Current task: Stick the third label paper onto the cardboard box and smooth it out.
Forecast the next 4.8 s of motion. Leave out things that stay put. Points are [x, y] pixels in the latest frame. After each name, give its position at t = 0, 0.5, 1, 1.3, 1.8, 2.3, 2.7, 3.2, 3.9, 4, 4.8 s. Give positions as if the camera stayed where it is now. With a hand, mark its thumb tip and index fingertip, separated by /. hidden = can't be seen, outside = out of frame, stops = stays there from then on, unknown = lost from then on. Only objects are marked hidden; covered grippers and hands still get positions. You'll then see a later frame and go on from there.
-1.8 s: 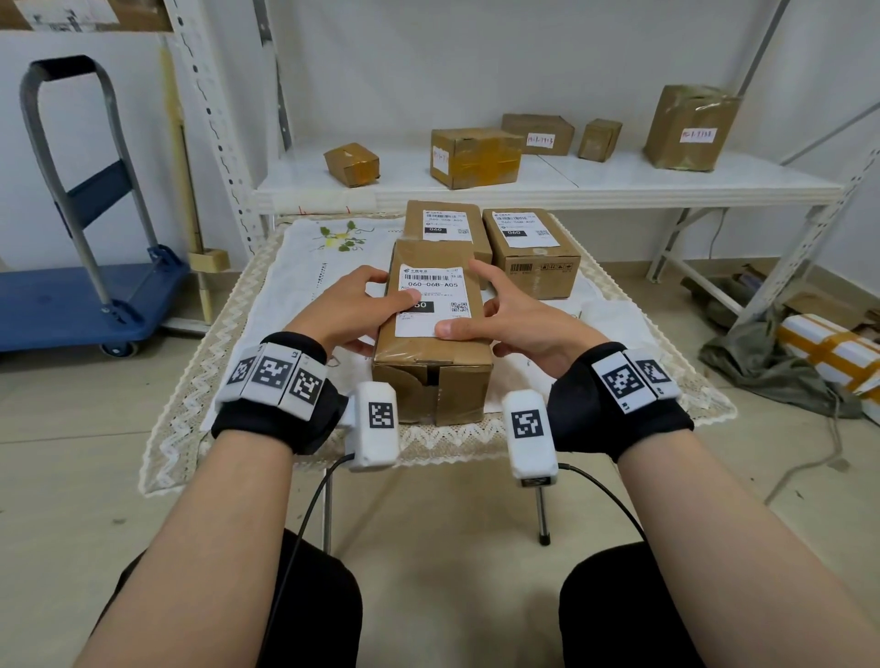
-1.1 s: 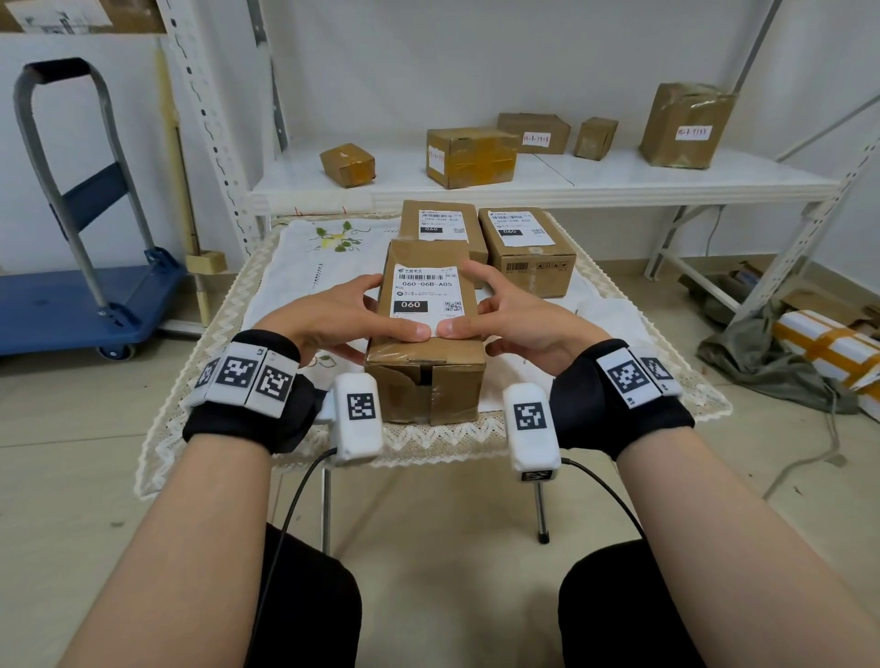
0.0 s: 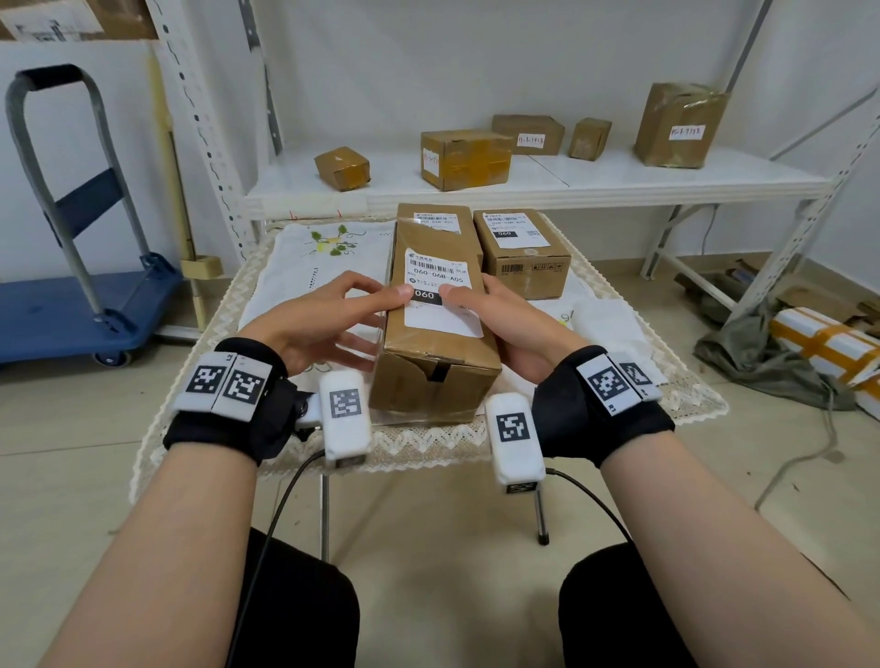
long cardboard box with white shipping label: [436, 320] [438, 295] [450, 284] [458, 286] [459, 286] [459, 287] [454, 277] [473, 252] [477, 262] [481, 263] [491, 278]
left hand: [413, 290]/[395, 296] [415, 284]/[385, 273] [432, 276]/[402, 247] [447, 285]/[417, 241] [457, 286]/[420, 238] [449, 284]/[421, 241] [441, 269]/[411, 231] [472, 250]/[418, 206] [475, 252]/[419, 214] [474, 251]/[421, 217] [494, 280]/[449, 222]
right hand: [436, 292]/[449, 283] [462, 270]/[481, 250] [451, 243]/[481, 179] [462, 229]/[489, 164] [491, 202]/[524, 145] [469, 222]/[496, 163] [490, 209]/[523, 156] [476, 197]/[526, 135] [489, 187]/[541, 126] [476, 198]/[523, 136] [517, 169]/[572, 121]

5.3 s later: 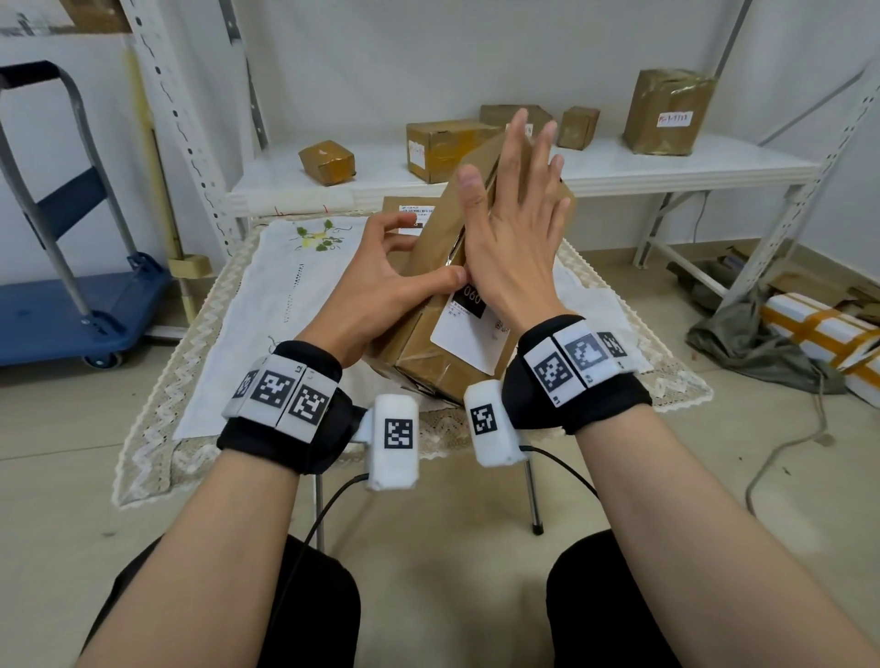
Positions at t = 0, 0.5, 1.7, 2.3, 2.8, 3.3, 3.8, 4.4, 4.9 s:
long cardboard box with white shipping label: [462, 270] [421, 210] [401, 209] [369, 200] [441, 208] [470, 198] [468, 200] [450, 218] [430, 227]
left hand: [469, 269]/[418, 214] [411, 219]/[351, 195] [403, 227]/[333, 194] [356, 202]/[296, 198] [408, 174]/[351, 156] [501, 253]/[445, 170] [488, 255]/[418, 170] [453, 232]/[408, 165] [416, 216]/[361, 155]
right hand: [469, 170]/[520, 116] [427, 211]/[465, 151] [437, 210]/[469, 157] [441, 210]/[476, 161] [447, 203]/[478, 215] [458, 209]/[473, 208] [451, 205]/[476, 204] [449, 230]/[469, 217] [432, 243]/[455, 219]

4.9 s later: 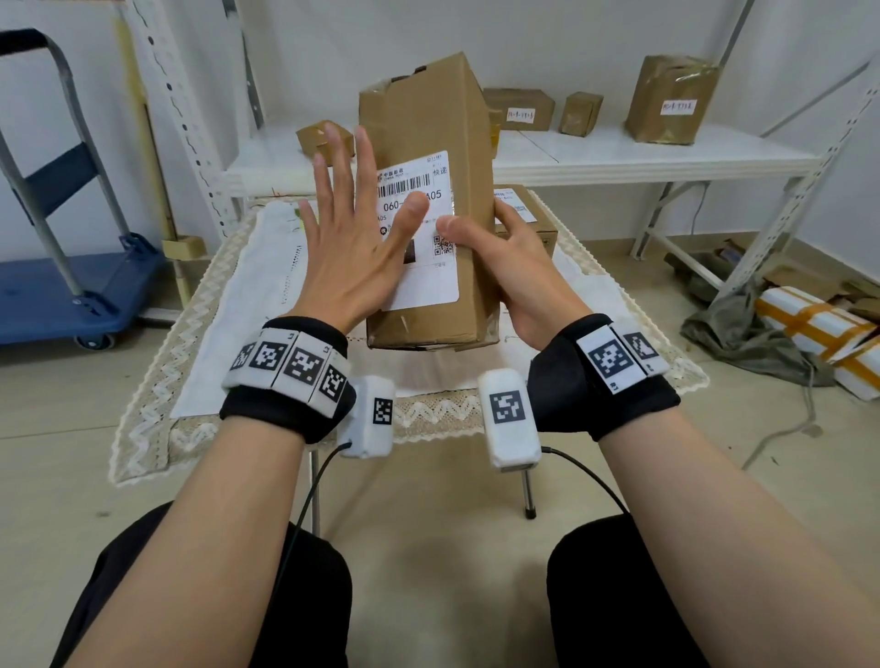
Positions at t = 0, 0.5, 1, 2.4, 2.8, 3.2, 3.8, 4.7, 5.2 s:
long cardboard box with white shipping label: [432, 207] [410, 217] [419, 221] [394, 212] [423, 190] [417, 188] [412, 195] [388, 182] [396, 180]
left hand: [419, 194]/[362, 131] [425, 188]/[368, 118] [407, 180]/[337, 115] [380, 152]/[274, 100] [407, 197]/[362, 186] [408, 192]/[348, 178] [417, 189]/[362, 184] [402, 178]/[341, 181] [413, 174]/[350, 177]
right hand: [434, 223]/[457, 200] [420, 240]/[447, 205] [417, 240]/[463, 193] [416, 243]/[454, 187] [455, 220]/[490, 178] [442, 225]/[488, 122] [461, 189]/[511, 123] [449, 216]/[498, 156] [429, 219]/[476, 148]

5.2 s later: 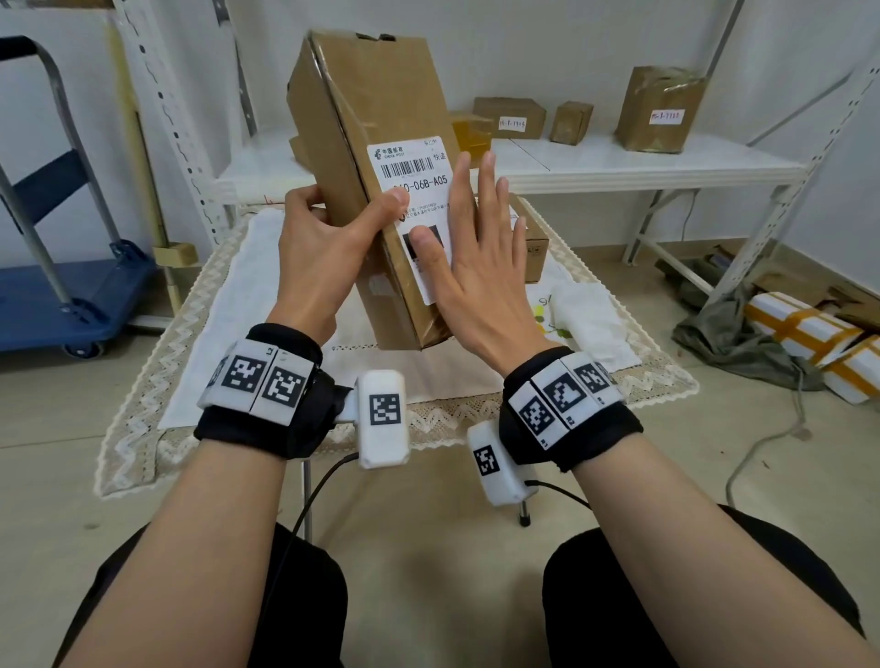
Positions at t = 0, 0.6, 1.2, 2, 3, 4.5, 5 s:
long cardboard box with white shipping label: [386, 190] [356, 180] [350, 174] [442, 229] [391, 204] [404, 213] [375, 249]
left hand: [403, 184]/[340, 186] [372, 180]/[314, 189] [379, 192]/[314, 196] [426, 202]/[399, 197] [393, 186]/[357, 200] [360, 171]/[311, 187] [410, 200]/[359, 130]
right hand: [420, 229]/[466, 159] [432, 231]/[471, 168] [432, 222]/[481, 166] [446, 201]/[493, 132] [437, 219]/[475, 156] [444, 208]/[487, 195] [410, 228]/[470, 175]

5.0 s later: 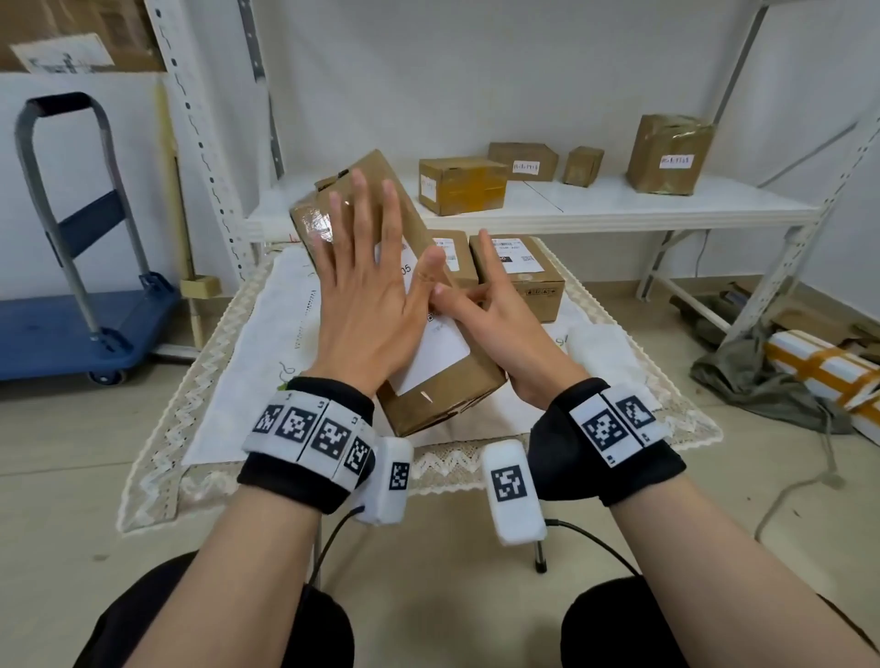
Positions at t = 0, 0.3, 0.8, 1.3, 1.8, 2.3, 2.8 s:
long cardboard box with white shipping label: [399, 293] [410, 287] [425, 276] [464, 254] [394, 235] [356, 253] [336, 270]
left hand: [434, 250]/[388, 184] [415, 240]/[360, 171] [393, 259]/[310, 216] [434, 317]/[428, 314] [368, 277]/[376, 281] [337, 268]/[339, 274] [308, 285]/[311, 285]
right hand: [434, 275]/[491, 224] [447, 273]/[497, 231] [463, 267]/[507, 237] [489, 245]/[490, 260] [434, 292]/[432, 300] [385, 278]/[394, 299] [362, 290]/[373, 307]

